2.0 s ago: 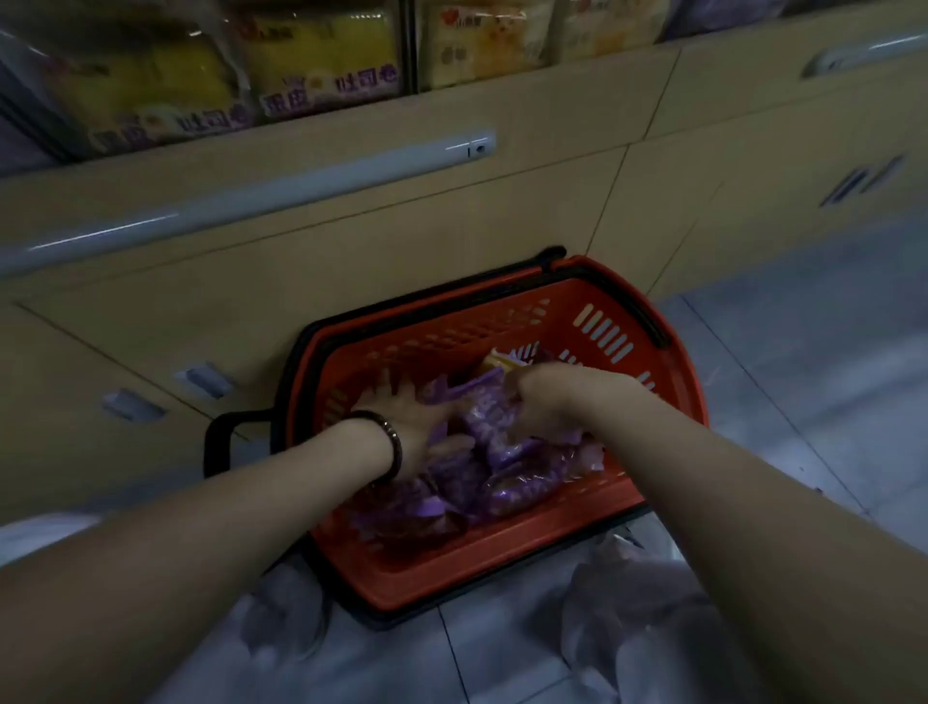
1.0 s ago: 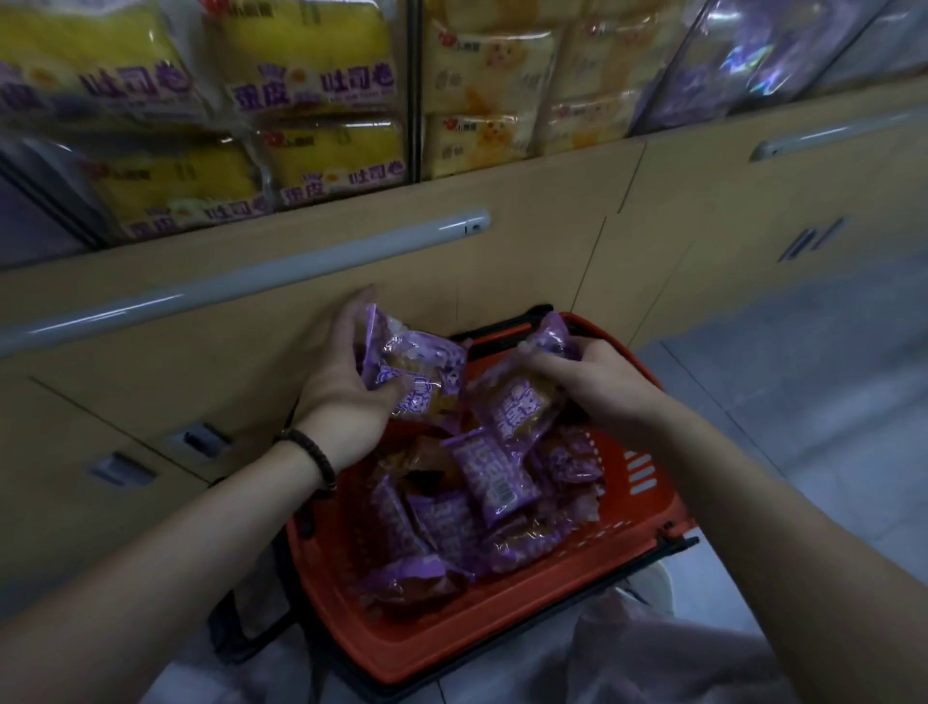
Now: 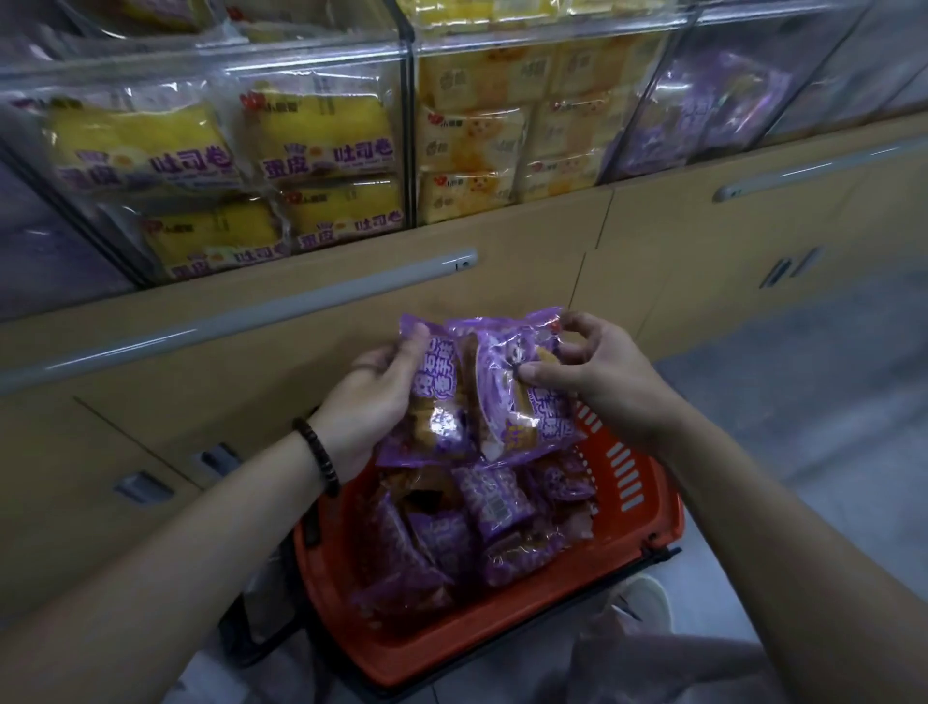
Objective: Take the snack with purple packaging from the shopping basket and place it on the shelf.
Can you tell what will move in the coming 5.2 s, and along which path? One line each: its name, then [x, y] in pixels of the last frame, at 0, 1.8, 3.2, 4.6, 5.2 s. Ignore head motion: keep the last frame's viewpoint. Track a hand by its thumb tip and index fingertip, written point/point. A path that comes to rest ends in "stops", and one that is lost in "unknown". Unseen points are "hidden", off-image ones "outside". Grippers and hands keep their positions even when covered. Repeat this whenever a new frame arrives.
purple snack packet: [432, 395] outside outside hidden hidden
purple snack packet: [519, 389] outside hidden hidden hidden
purple snack packet: [525, 552] [525, 552] [525, 552] [525, 552] [497, 558]
left hand: [434, 324]/[447, 362] outside outside [436, 469]/[425, 447] [407, 585]/[417, 542]
right hand: [521, 380]/[531, 337] outside outside [505, 483]/[516, 469] [524, 562]/[514, 538]

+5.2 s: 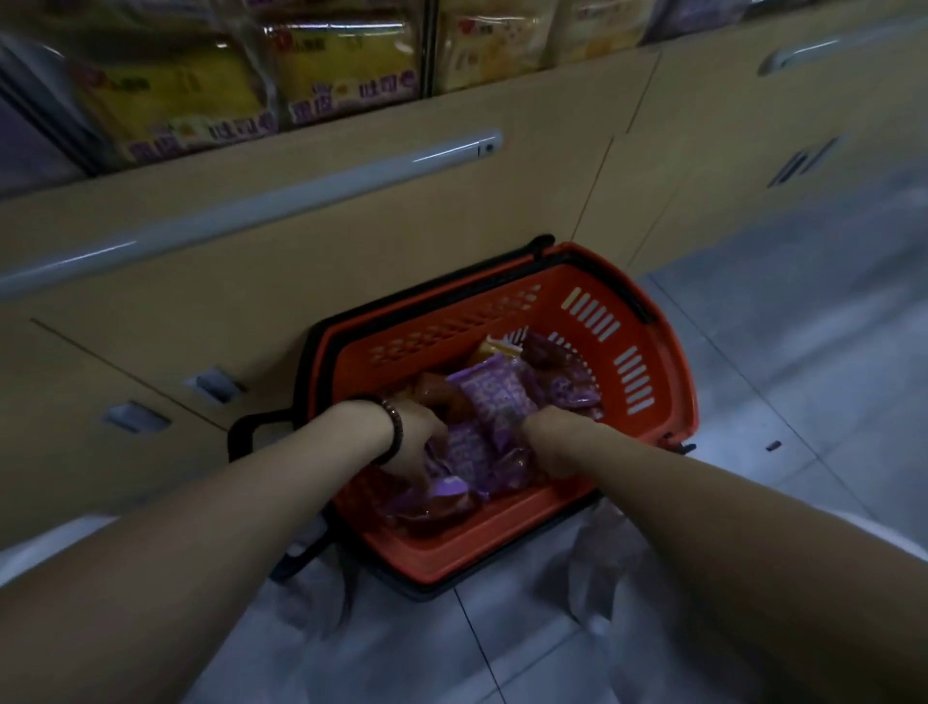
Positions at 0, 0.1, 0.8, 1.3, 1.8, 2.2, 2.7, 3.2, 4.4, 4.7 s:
purple snack packet: [431, 498] [437, 494] [444, 436] [452, 325] [447, 266] [476, 249] [471, 251] hidden outside outside
purple snack packet: [513, 464] [513, 451] [571, 360] [595, 298] [511, 303] [529, 307] [514, 321] outside outside outside
left hand: [433, 494]/[436, 454] [428, 516]/[432, 469] [451, 430]/[459, 416] [446, 312]/[440, 316] [445, 290]/[457, 286] [502, 302]/[508, 291] [510, 350]/[470, 261] outside outside outside
right hand: [540, 466]/[527, 445] [530, 456]/[520, 433] [576, 316]/[593, 344] [607, 259]/[587, 263] [509, 335]/[554, 227] [520, 306]/[509, 309] [508, 355]/[587, 165] [774, 67]/outside outside outside

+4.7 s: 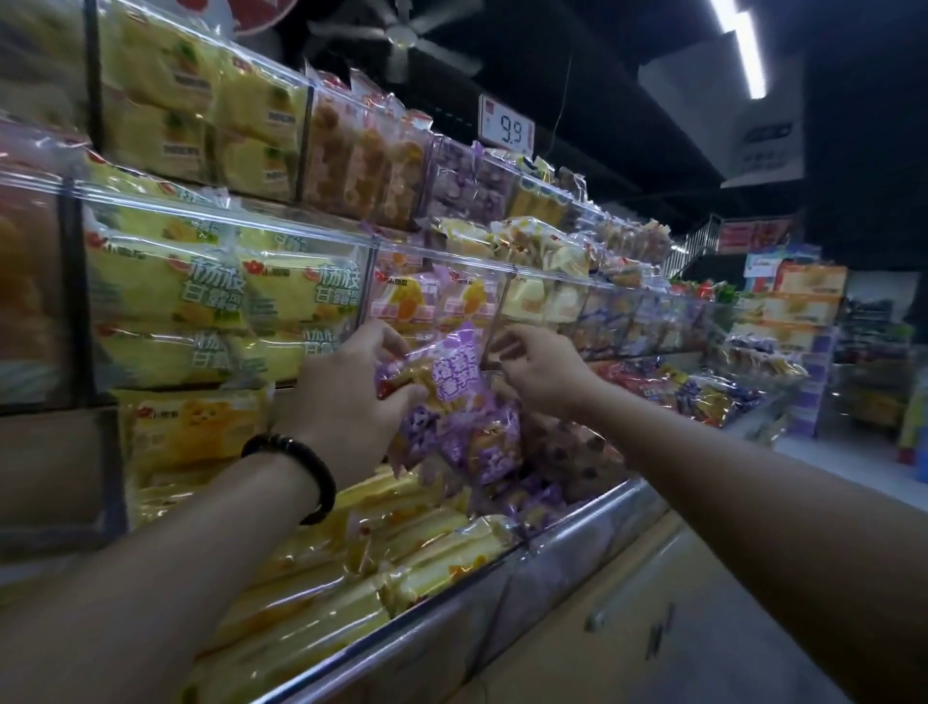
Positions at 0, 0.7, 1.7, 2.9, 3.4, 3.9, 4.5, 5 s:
purple snack packet: [438, 373] [482, 420] hidden hidden hidden hidden hidden hidden
left hand: [427, 383]/[407, 353] [435, 383]/[434, 377] [472, 553]/[479, 534] unknown
right hand: [506, 365]/[496, 358] [495, 425]/[478, 390] [576, 541]/[560, 545] outside outside outside outside outside

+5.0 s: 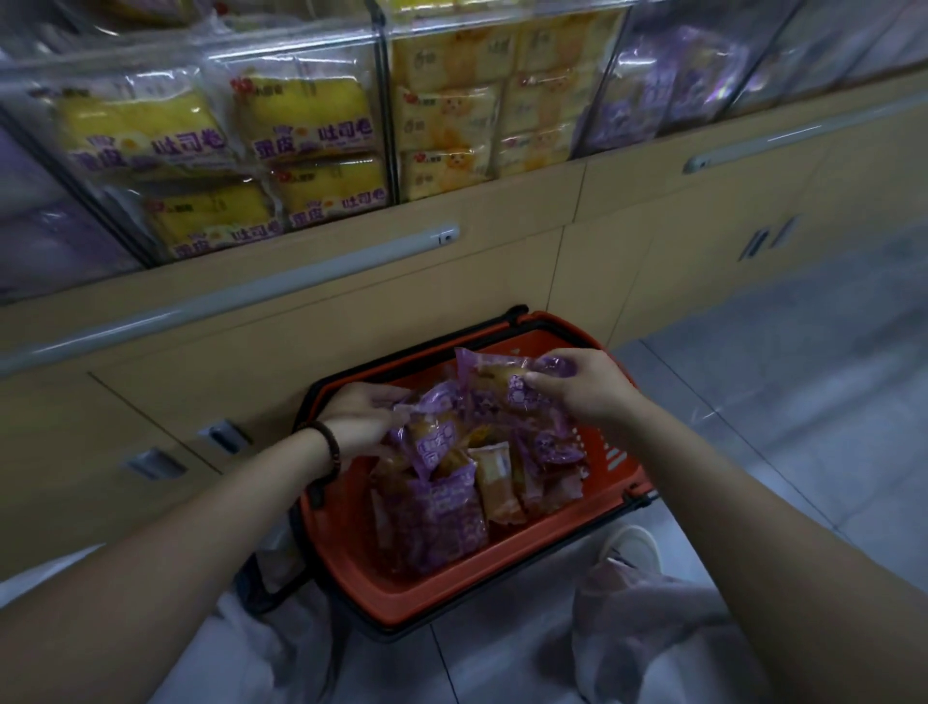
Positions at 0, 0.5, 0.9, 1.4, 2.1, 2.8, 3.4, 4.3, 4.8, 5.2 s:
purple snack packet: [508, 386] [538, 375] [531, 365] [530, 333] [726, 72] outside outside outside hidden hidden
purple snack packet: [431, 428] [426, 349] [438, 345] [462, 318] outside outside outside outside outside outside
left hand: [409, 415]/[411, 400] [415, 398]/[426, 366] [455, 366]/[466, 347] [457, 319]/[462, 326] outside outside outside outside outside outside
right hand: [525, 374]/[532, 378] [563, 343]/[553, 366] [543, 326]/[529, 351] [543, 311]/[523, 318] [716, 37]/[715, 12] outside outside outside outside outside

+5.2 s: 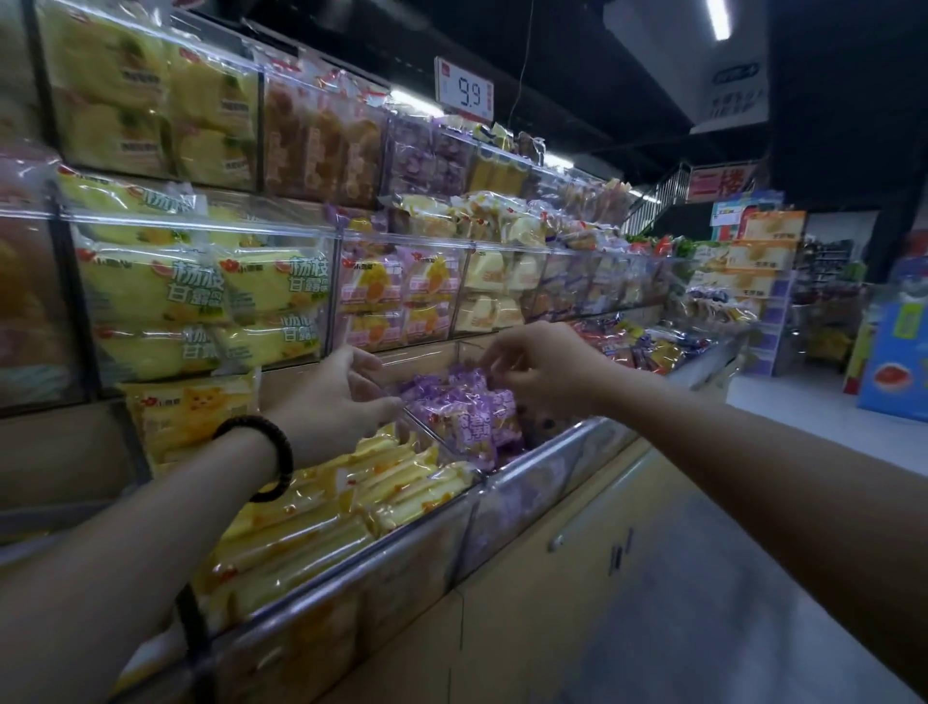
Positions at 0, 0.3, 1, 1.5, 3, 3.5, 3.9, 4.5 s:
left hand: [411, 399]/[390, 368] [472, 481]/[469, 467] outside outside outside outside outside outside
right hand: [499, 376]/[486, 369] [560, 465]/[549, 463] outside outside outside outside outside outside

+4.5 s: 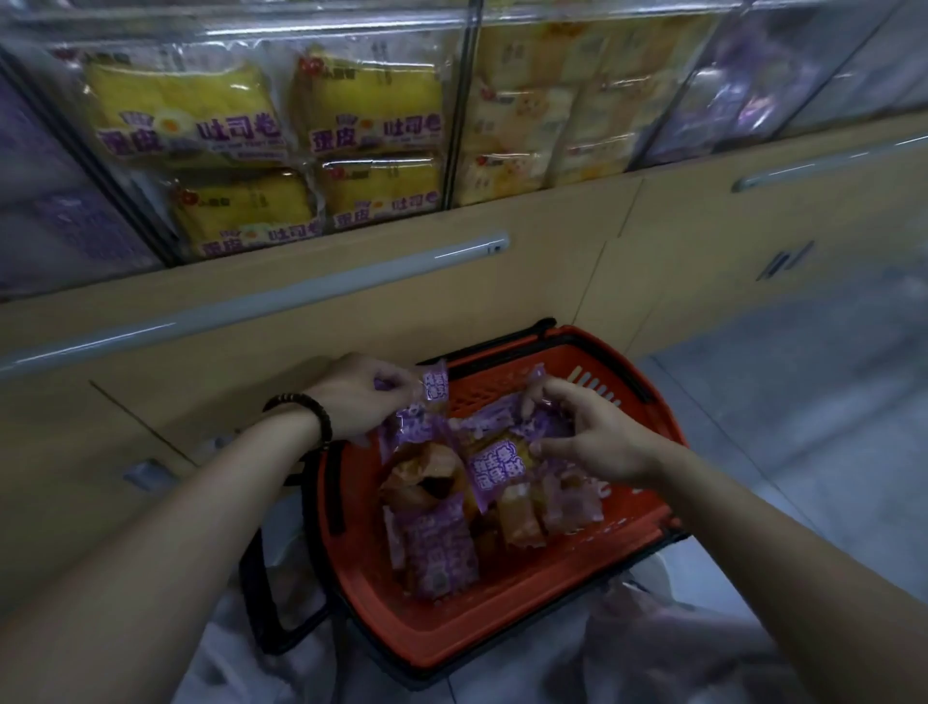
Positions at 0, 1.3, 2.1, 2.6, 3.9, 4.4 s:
purple snack packet: [416, 409] [651, 124] outside outside outside hidden
purple snack packet: [500, 447] [922, 89] outside outside hidden hidden
left hand: [420, 386]/[424, 395] [658, 109]/[689, 86] outside outside outside [678, 285]/[660, 286]
right hand: [537, 449]/[526, 416] [870, 179]/[904, 104] outside outside outside [690, 145]/[691, 156]

